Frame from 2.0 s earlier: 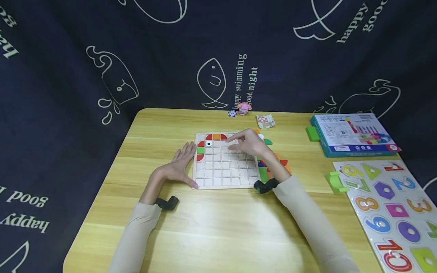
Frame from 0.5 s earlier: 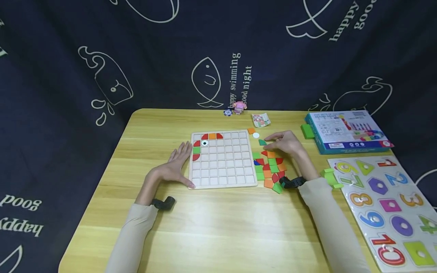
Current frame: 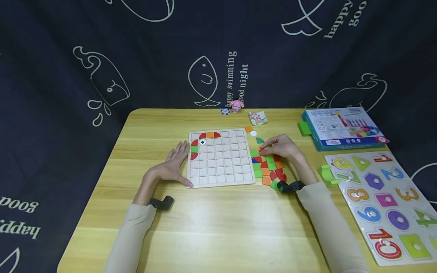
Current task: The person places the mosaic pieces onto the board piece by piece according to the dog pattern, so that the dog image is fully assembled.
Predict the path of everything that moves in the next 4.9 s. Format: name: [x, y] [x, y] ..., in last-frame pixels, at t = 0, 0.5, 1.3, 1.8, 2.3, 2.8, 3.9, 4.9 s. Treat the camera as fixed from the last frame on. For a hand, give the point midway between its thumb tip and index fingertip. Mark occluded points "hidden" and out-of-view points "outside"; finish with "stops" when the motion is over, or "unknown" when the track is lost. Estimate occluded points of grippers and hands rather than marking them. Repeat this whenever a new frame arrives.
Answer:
red triangle tile: [262, 151] [262, 149] [259, 148] [224, 141] [209, 142] stops
right hand: [265, 150] [266, 149] [262, 148] [228, 141] [213, 142] [234, 134] [255, 135] [255, 137]

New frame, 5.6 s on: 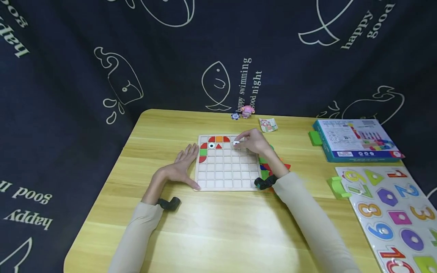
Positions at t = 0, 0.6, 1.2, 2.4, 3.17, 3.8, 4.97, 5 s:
round white eye tile: [236, 143] [227, 145] stops
red quarter-circle tile: hidden hidden hidden [271, 162] [271, 157] [272, 157] [212, 152] [212, 152]
right hand: [239, 143] [230, 145] [231, 146] [276, 163] [274, 159] [276, 158] [216, 152] [216, 152]

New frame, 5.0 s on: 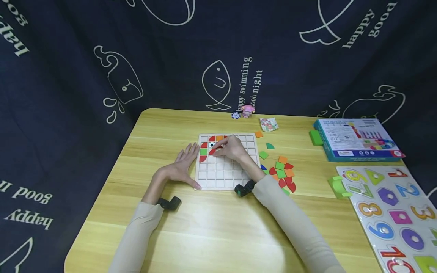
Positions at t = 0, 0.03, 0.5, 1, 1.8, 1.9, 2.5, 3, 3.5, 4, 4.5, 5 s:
red quarter-circle tile: [289, 166] [289, 166] [289, 166] [287, 164] [285, 160] [285, 159] [286, 160] [253, 149] [213, 158] stops
right hand: [216, 152] [216, 152] [218, 152] [270, 155] [289, 159] [288, 158] [290, 160] [257, 152] [216, 161] [217, 161] [217, 160] [250, 152]

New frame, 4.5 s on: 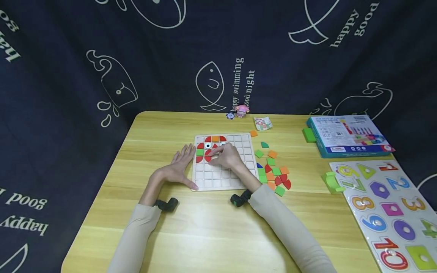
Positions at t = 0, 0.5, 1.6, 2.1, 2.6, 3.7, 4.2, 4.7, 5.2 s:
red quarter-circle tile: [268, 169] [268, 169] [268, 169] [268, 169] [267, 166] [252, 147] [224, 149] stops
right hand: [212, 160] [245, 151] [276, 161] [281, 157] [271, 164] [256, 149] [228, 152] [228, 152] [254, 153]

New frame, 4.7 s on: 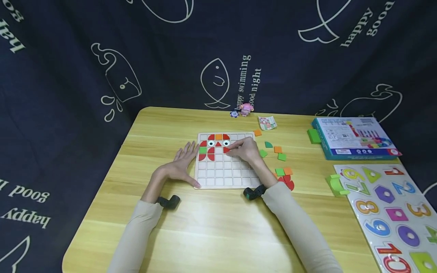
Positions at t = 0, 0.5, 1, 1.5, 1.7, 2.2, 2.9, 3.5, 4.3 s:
red quarter-circle tile: [287, 178] [287, 178] [287, 178] [286, 176] [280, 170] [276, 168] [276, 163] [277, 165] [274, 164]
right hand: [231, 151] [258, 153] [283, 166] [285, 179] [284, 173] [281, 171] [280, 164] [280, 163] [275, 165]

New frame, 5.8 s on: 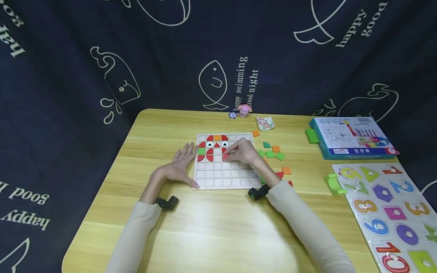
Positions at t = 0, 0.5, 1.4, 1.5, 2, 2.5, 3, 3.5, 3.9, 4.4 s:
orange square tile: [276, 149] [276, 149] [276, 149] [276, 149] [273, 151] [272, 149] [225, 157] [218, 158] stops
right hand: [228, 157] [228, 158] [283, 149] [283, 149] [279, 152] [277, 149] [231, 158] [222, 158] [220, 158] [241, 153]

